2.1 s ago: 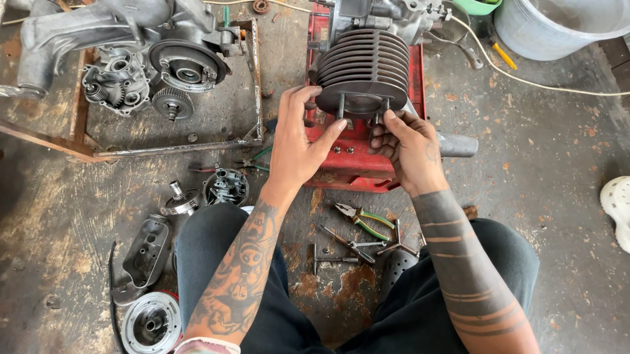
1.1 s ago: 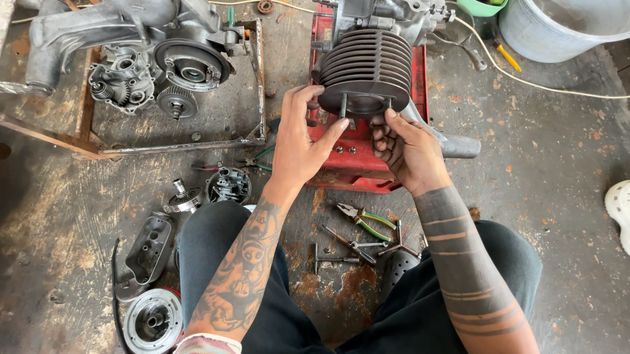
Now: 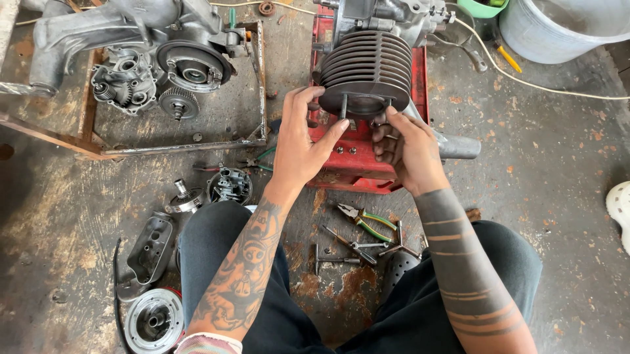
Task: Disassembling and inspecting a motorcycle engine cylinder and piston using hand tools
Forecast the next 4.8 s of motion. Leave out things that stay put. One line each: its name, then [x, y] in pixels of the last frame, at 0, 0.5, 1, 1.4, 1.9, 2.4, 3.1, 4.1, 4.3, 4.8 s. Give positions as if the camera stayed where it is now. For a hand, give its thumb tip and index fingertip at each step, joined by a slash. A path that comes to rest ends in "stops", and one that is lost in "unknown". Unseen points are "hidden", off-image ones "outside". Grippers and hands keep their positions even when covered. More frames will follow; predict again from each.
left hand: [346, 119]/[322, 88] [343, 118]/[318, 87] [334, 120]/[342, 136] [360, 118]/[372, 125] [373, 106]/[372, 115] [388, 101]/[382, 106] [374, 110]/[375, 120] [317, 137]/[324, 136] stops
right hand: [393, 107]/[381, 120] [381, 109]/[390, 119] [380, 114]/[387, 126] [375, 117]/[386, 121] [381, 118]/[389, 123] [382, 109]/[381, 120] [367, 108]/[360, 129] [389, 115]/[378, 124] [388, 119]/[390, 127] [385, 116]/[378, 118]

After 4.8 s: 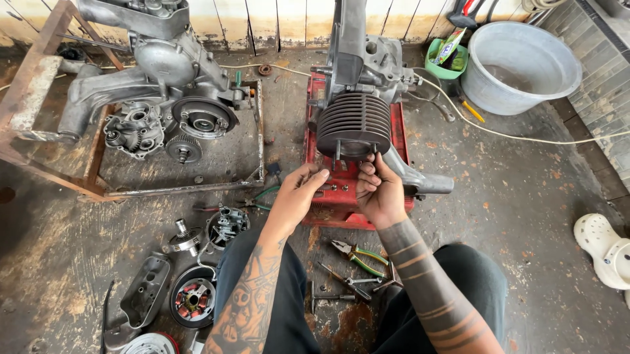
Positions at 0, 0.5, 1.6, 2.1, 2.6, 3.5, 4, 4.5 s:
dark finned cylinder barrel: [354, 126] [354, 126] [350, 124] [357, 118] [355, 121] [350, 130] [348, 137] [348, 138]
left hand: [323, 172]/[326, 170] [333, 178]/[333, 174] [328, 137]/[304, 125] [354, 154]/[322, 108] [350, 154]/[320, 109] [347, 156]/[316, 120] [344, 156]/[315, 129] [348, 165]/[315, 125]
right hand: [378, 153]/[372, 156] [367, 153]/[373, 164] [376, 141]/[392, 121] [358, 163]/[397, 102] [364, 162]/[394, 105] [358, 159]/[388, 112] [357, 158]/[385, 119] [357, 166]/[386, 118]

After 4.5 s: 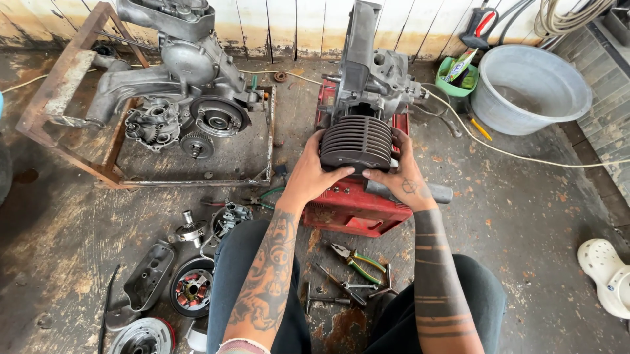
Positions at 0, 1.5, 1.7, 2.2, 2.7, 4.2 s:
dark finned cylinder barrel: [356, 145] [352, 145] [352, 146] [353, 144] [354, 141] [361, 160]
left hand: [355, 171]/[325, 131] [336, 164]/[321, 130] [335, 163]/[321, 131] [321, 154]/[317, 130] [324, 146]/[320, 127] [317, 153]/[324, 147]
right hand: [364, 173]/[395, 128] [374, 170]/[392, 131] [371, 173]/[391, 130] [379, 175]/[392, 125] [377, 159]/[392, 125] [406, 148]/[391, 139]

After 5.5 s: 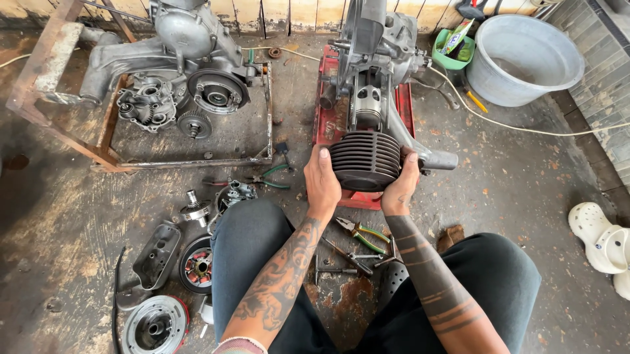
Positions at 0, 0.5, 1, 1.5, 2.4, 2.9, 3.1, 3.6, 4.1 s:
dark finned cylinder barrel: [365, 161] [370, 175] [352, 209] [329, 242] [318, 229] [314, 229] [313, 232] [309, 231] [303, 222]
left hand: [321, 152]/[336, 148] [324, 163]/[340, 158] [318, 181]/[315, 183] [309, 208]/[306, 234] [315, 203]/[298, 230] [317, 202]/[297, 226] [314, 203]/[294, 225] [310, 208]/[285, 222] [309, 206]/[289, 200]
right hand: [416, 155]/[400, 146] [422, 171]/[402, 161] [388, 193]/[373, 191] [353, 211]/[348, 225] [338, 207]/[340, 218] [332, 210]/[334, 220] [330, 213]/[336, 226] [328, 217]/[328, 221] [307, 214]/[318, 213]

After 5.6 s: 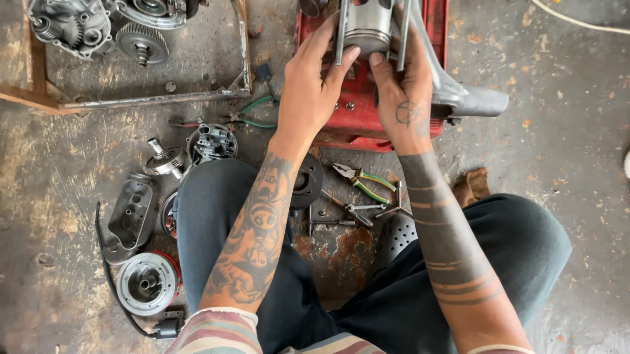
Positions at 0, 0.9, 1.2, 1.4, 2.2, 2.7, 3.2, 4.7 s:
silver piston: [366, 27] hidden hidden hidden hidden hidden [349, 46] [343, 39]
left hand: [356, 53]/[341, 14] [342, 48]/[346, 43] [340, 48]/[345, 41] [340, 45]/[342, 44] [334, 43]/[337, 46] [334, 42]/[335, 47] [335, 47]/[335, 40] [332, 45]/[325, 20]
right hand: [378, 61]/[398, 13] [374, 51]/[384, 35] [371, 53]/[376, 36] [369, 52]/[375, 36] [366, 49]/[368, 36] [369, 47]/[372, 41] [361, 51]/[363, 36] [355, 52]/[367, 25]

